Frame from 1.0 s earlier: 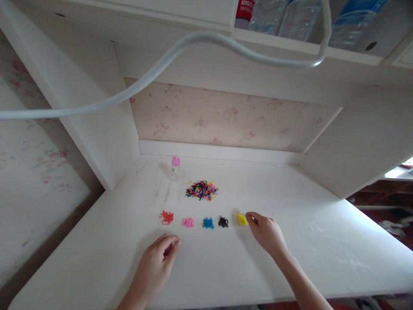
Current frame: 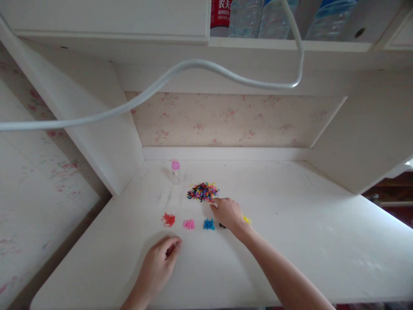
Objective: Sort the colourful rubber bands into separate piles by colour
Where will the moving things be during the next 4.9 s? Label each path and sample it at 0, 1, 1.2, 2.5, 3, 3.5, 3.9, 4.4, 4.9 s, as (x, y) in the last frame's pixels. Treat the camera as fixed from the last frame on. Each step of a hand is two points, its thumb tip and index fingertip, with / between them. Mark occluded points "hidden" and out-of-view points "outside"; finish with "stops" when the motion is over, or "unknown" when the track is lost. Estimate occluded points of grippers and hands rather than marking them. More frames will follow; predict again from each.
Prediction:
red rubber band: (210, 202) (171, 216) (166, 216) hidden hidden hidden hidden hidden hidden
black rubber band: hidden hidden hidden hidden (198, 199) (224, 218) hidden hidden hidden
left hand: (180, 244)/(183, 244) (177, 244)/(182, 246) (176, 245)/(182, 247) (201, 200)/(200, 202) (196, 197)/(195, 199) (224, 212)/(221, 218) (215, 207)/(215, 214) (174, 234)/(176, 241) (177, 240)/(180, 248)
right hand: (214, 205)/(213, 204) (177, 216)/(179, 221) (174, 215)/(176, 221) (241, 243)/(235, 245) (240, 244)/(235, 245) (240, 244)/(235, 244) (241, 244)/(235, 246) (211, 216)/(209, 221) (199, 201)/(201, 205)

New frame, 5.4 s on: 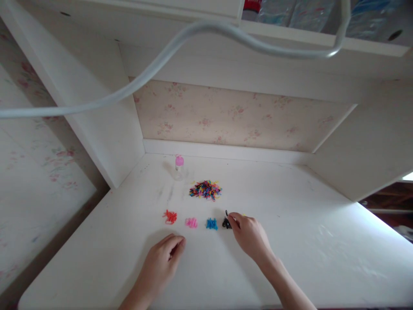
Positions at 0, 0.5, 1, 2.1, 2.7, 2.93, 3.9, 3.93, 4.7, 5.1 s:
pink rubber band: hidden hidden hidden hidden hidden hidden (195, 197) (194, 198) (193, 222) hidden
left hand: (184, 242)/(187, 248) (187, 241)/(188, 249) (203, 206)/(200, 206) (198, 192)/(196, 194) (201, 195)/(200, 196) (201, 196)/(200, 197) (194, 199)/(194, 200) (194, 200)/(194, 201) (191, 228)/(191, 224) (176, 244)/(175, 244)
right hand: (231, 217)/(228, 222) (240, 232)/(236, 232) (246, 242)/(241, 243) (246, 244)/(240, 244) (246, 244)/(240, 245) (246, 243)/(240, 245) (247, 244)/(240, 245) (247, 245)/(240, 245) (243, 244)/(238, 245) (231, 221)/(228, 223)

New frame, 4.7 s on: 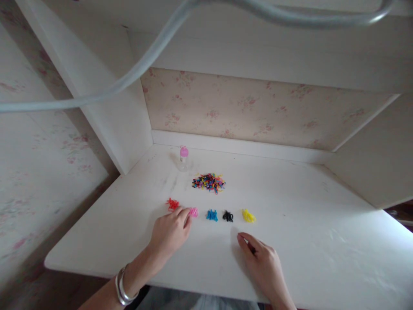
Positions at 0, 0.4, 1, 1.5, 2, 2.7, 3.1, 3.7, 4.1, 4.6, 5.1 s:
black rubber band: hidden hidden hidden hidden hidden hidden hidden (226, 187) (225, 203) (230, 211) (231, 213)
left hand: (190, 216)/(191, 212) (175, 229)/(174, 229) (173, 227)/(173, 227) (173, 227)/(175, 228) (174, 227)/(175, 228) stops
right hand: (242, 237)/(237, 237) (230, 213)/(228, 216) (223, 187)/(224, 183) (226, 187)/(224, 188) (224, 185)/(223, 181) (220, 182)/(220, 183) (223, 180)/(222, 183) (228, 183)/(227, 187) (226, 197)/(225, 203) (232, 209)/(231, 216) (232, 210)/(232, 217)

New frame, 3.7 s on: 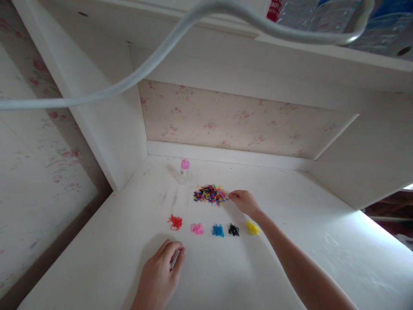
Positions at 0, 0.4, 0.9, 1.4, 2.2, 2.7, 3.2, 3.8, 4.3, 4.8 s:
black rubber band: (227, 199) (229, 216) (235, 225) (236, 226) (242, 231) stops
pink rubber band: hidden hidden hidden hidden hidden hidden (213, 193) (200, 228) hidden hidden
left hand: (183, 251)/(183, 253) (184, 251)/(184, 252) (185, 252)/(184, 253) (185, 252)/(186, 252) (199, 225)/(198, 228) (216, 200)/(213, 199) (212, 191)/(211, 192) (198, 232)/(199, 232) (183, 251)/(183, 250) (181, 250)/(183, 250)
right hand: (230, 195)/(229, 199) (231, 211)/(230, 217) (240, 223)/(239, 230) (239, 224)/(239, 231) (259, 257)/(252, 258) (263, 259)/(254, 259) (264, 259)/(255, 259) (261, 258)/(255, 259) (249, 219)/(244, 222) (224, 194)/(224, 197)

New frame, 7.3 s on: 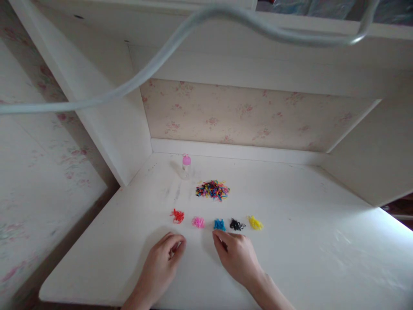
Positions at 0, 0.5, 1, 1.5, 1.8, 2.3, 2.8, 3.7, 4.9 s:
left hand: (185, 242)/(188, 244) (205, 201)/(203, 203) (207, 194)/(204, 196) (200, 212)/(198, 215) (205, 220)/(199, 226) (186, 237)/(178, 252) (174, 237)/(172, 247) (176, 238)/(175, 246) (198, 204)/(197, 209)
right hand: (218, 236)/(215, 243) (241, 252)/(234, 253) (243, 253)/(234, 254) (242, 252)/(233, 254) (241, 252)/(233, 254) (236, 251)/(230, 254) (218, 192)/(217, 191) (216, 187)/(214, 187) (274, 236)/(268, 236)

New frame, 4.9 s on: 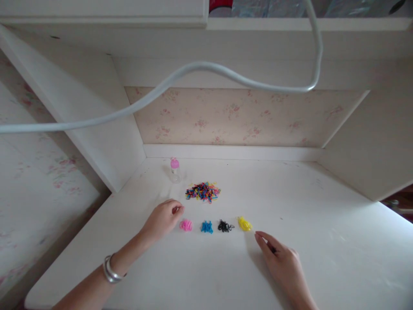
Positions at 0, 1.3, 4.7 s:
left hand: (182, 207)/(182, 212) (206, 187)/(208, 190) (164, 244)/(169, 241)

